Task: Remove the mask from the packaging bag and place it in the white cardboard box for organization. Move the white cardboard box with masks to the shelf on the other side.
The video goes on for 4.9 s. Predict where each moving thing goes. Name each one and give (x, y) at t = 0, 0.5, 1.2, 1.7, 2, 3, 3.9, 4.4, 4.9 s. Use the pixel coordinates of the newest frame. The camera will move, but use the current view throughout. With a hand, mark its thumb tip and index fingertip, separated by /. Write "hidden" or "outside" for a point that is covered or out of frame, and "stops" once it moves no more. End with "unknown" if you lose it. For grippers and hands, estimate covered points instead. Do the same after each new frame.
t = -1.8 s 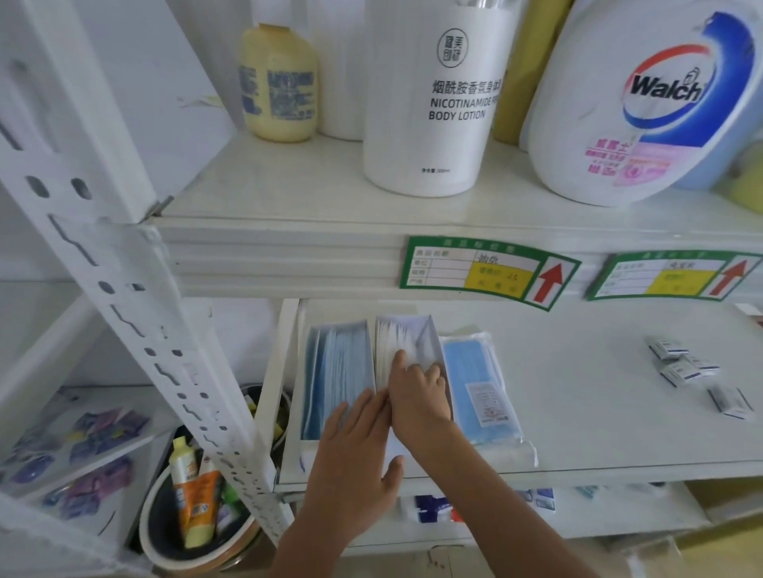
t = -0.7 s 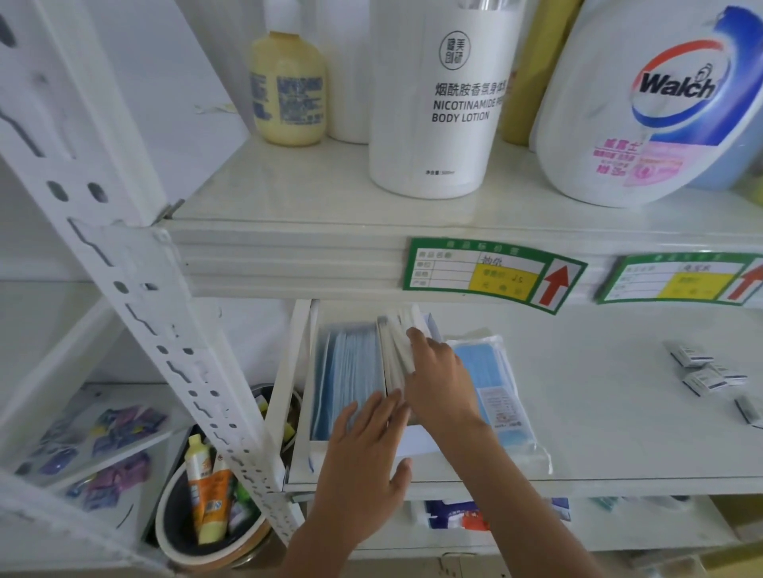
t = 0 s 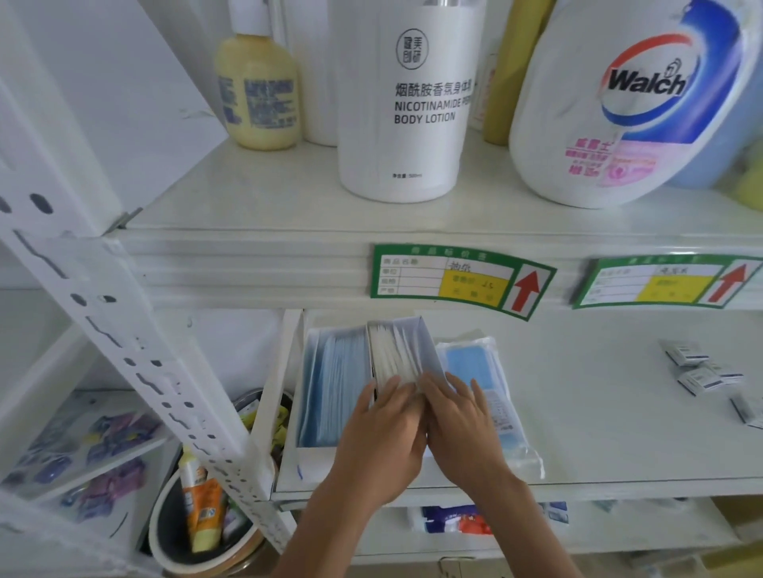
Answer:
white cardboard box of blue masks: (334, 389) (334, 389) (334, 389) (334, 389) (334, 389) (340, 386) (333, 404) (314, 526) outside
white cardboard box of white masks: (405, 379) (405, 379) (405, 379) (405, 379) (405, 379) (407, 387) (418, 406) (411, 489) outside
left hand: (423, 417)/(428, 386) (404, 436)/(410, 412) (414, 433)/(414, 398) (378, 427)/(362, 393) (385, 429)/(383, 388) (317, 396)/(313, 398) (325, 442)/(314, 419) outside/(287, 565) outside
right hand: (432, 414)/(421, 379) (422, 407)/(413, 392) (422, 410)/(423, 380) (422, 405)/(436, 368) (412, 410)/(431, 368) (418, 404)/(422, 397) (428, 443)/(426, 412) (431, 529)/(435, 531) outside

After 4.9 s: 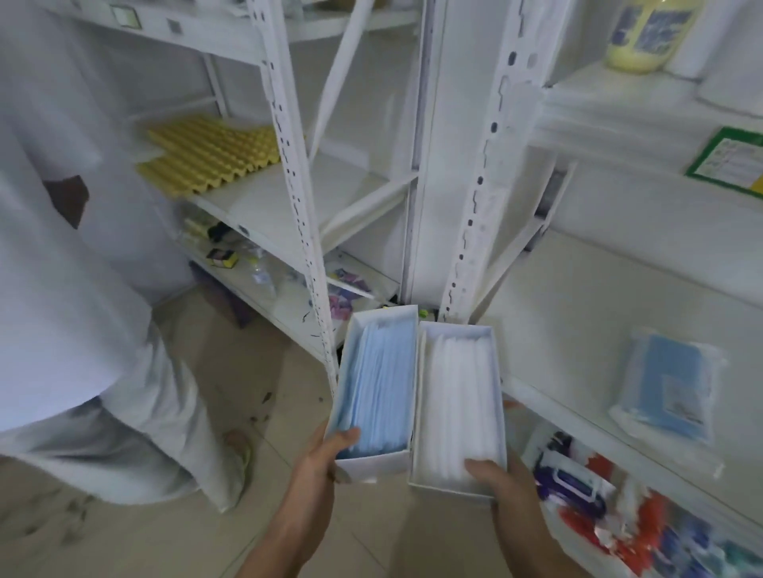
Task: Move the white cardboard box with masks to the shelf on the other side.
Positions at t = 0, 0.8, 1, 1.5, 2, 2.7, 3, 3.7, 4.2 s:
white cardboard box of blue masks: (378, 391) outside outside outside outside outside hidden hidden hidden
white cardboard box of white masks: (459, 408) (59, 502) outside outside outside outside outside outside hidden
left hand: (364, 439)/(362, 423) outside outside outside outside outside unknown
right hand: (462, 472)/(464, 427) (123, 529)/(127, 485) (37, 565)/(36, 524) outside outside outside outside outside unknown

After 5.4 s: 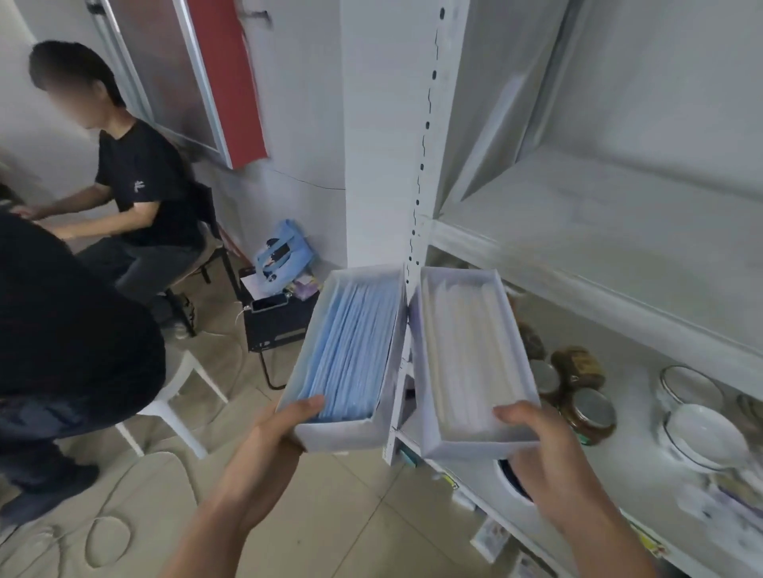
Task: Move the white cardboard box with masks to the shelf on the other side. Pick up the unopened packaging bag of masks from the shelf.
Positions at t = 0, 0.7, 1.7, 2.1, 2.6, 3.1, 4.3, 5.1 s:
white cardboard box of blue masks: (351, 358) (519, 183) (518, 152) (521, 131) hidden hidden hidden hidden
white cardboard box of white masks: (472, 361) (614, 180) (583, 166) (587, 154) hidden hidden hidden hidden
left hand: (325, 403)/(336, 387) (495, 208)/(500, 208) (500, 130)/(510, 123) (569, 160)/(574, 160) outside unknown
right hand: (492, 427)/(480, 408) (618, 244)/(611, 238) (633, 185)/(613, 192) (724, 242)/(735, 231) unknown

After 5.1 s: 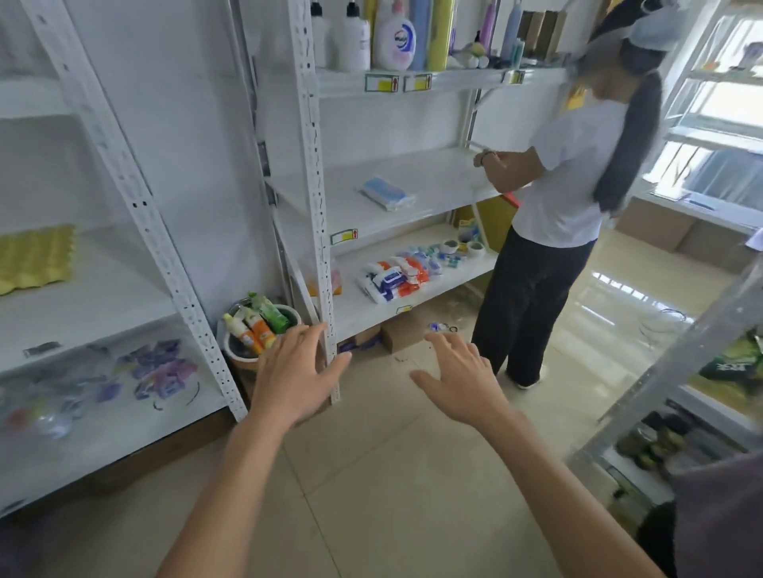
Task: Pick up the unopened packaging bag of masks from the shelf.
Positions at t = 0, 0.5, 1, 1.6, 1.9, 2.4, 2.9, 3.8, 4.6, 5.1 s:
clear bag of blue masks: (387, 193) (387, 193) (387, 193) (387, 193) (387, 193) (393, 191) (427, 190) (611, 243) (504, 386) (503, 519)
white mask bag with blue label stripe: hidden hidden hidden hidden hidden (384, 188) (401, 186) (575, 218) (586, 355) (621, 467)
left hand: (348, 349)/(324, 321) (400, 271)/(387, 258) (400, 219)/(392, 209) (398, 189)/(392, 182) (391, 181)/(383, 175) (385, 185)/(376, 186) (402, 197)/(398, 195) (559, 221)/(568, 220) (564, 347)/(587, 359) (591, 443)/(628, 471)
right hand: (413, 371)/(425, 338) (427, 296)/(436, 280) (423, 227)/(428, 217) (413, 184)/(416, 181) (396, 180)/(402, 180) (400, 191)/(407, 195) (424, 192)/(429, 196) (581, 240)/(594, 258) (505, 375)/(498, 398) (509, 476)/(500, 536)

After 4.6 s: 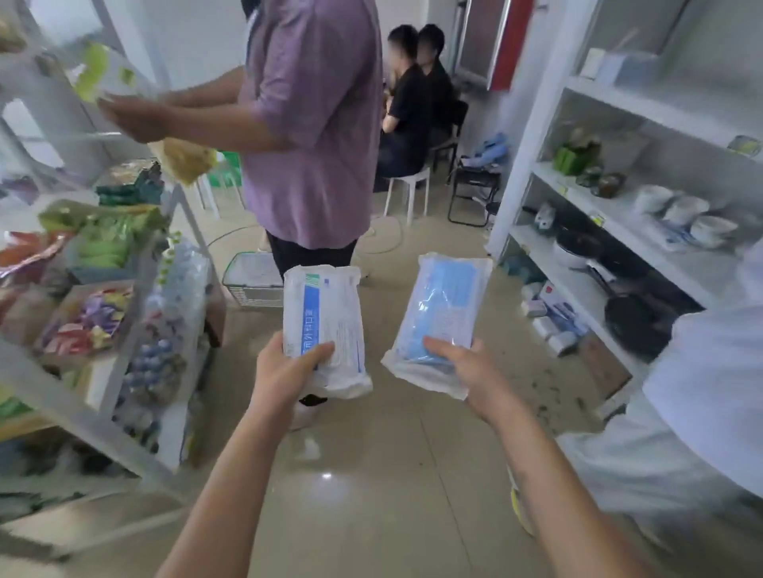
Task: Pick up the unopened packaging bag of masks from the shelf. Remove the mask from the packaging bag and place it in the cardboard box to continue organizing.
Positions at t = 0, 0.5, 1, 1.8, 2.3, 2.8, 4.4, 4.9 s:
clear bag of blue masks: (439, 322) (488, 261) (470, 203) (503, 171) (493, 149) (519, 140) hidden (622, 47)
white mask bag with blue label stripe: (324, 330) (406, 255) (401, 207) (452, 179) (451, 155) (480, 144) (539, 96) (574, 77)
left hand: (332, 348)/(317, 336) (411, 267)/(398, 258) (404, 211)/(395, 206) (453, 181)/(447, 178) (451, 157)/(448, 153) (480, 145)/(477, 142) (534, 93)/(535, 91) unknown
right hand: (420, 343)/(432, 337) (472, 277)/(478, 277) (459, 217)/(466, 217) (493, 180)/(499, 187) (484, 158)/(492, 166) (511, 150)/(515, 155) unknown

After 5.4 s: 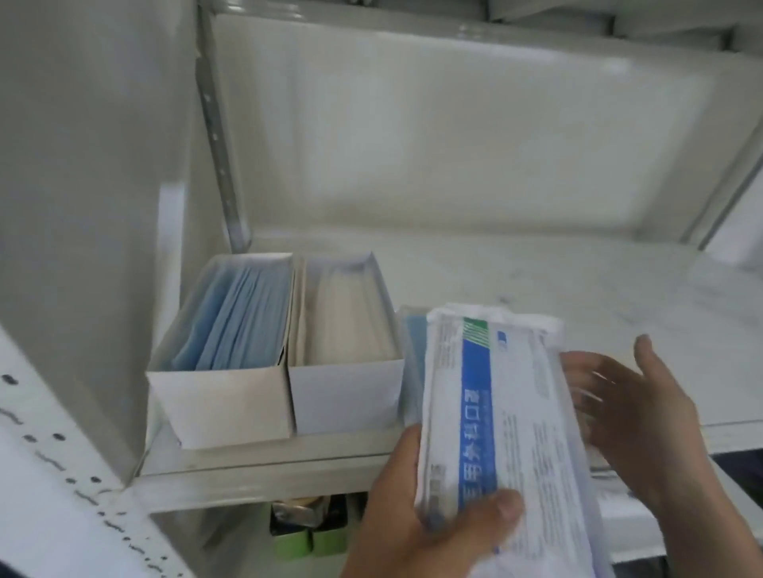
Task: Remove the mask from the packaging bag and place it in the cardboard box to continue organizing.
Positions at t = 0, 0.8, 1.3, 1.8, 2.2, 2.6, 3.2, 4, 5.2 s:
white mask bag with blue label stripe: (501, 447) (453, 378) (430, 353) stops
left hand: (525, 497)/(491, 404) (299, 377)/(323, 375) (291, 390)/(314, 363) (338, 365)/(361, 338) (377, 323)/(395, 300) (373, 324)/(391, 307) (361, 315)/(356, 322) (358, 325)/(355, 312) (306, 346)/(321, 337)
right hand: (637, 338)/(553, 368) (461, 472)/(480, 349) (421, 434)/(424, 347) (496, 320)/(456, 309) (490, 326)/(450, 314) (485, 329)/(452, 318) (484, 329)/(449, 320) (456, 333)/(445, 311) (346, 332)/(333, 329)

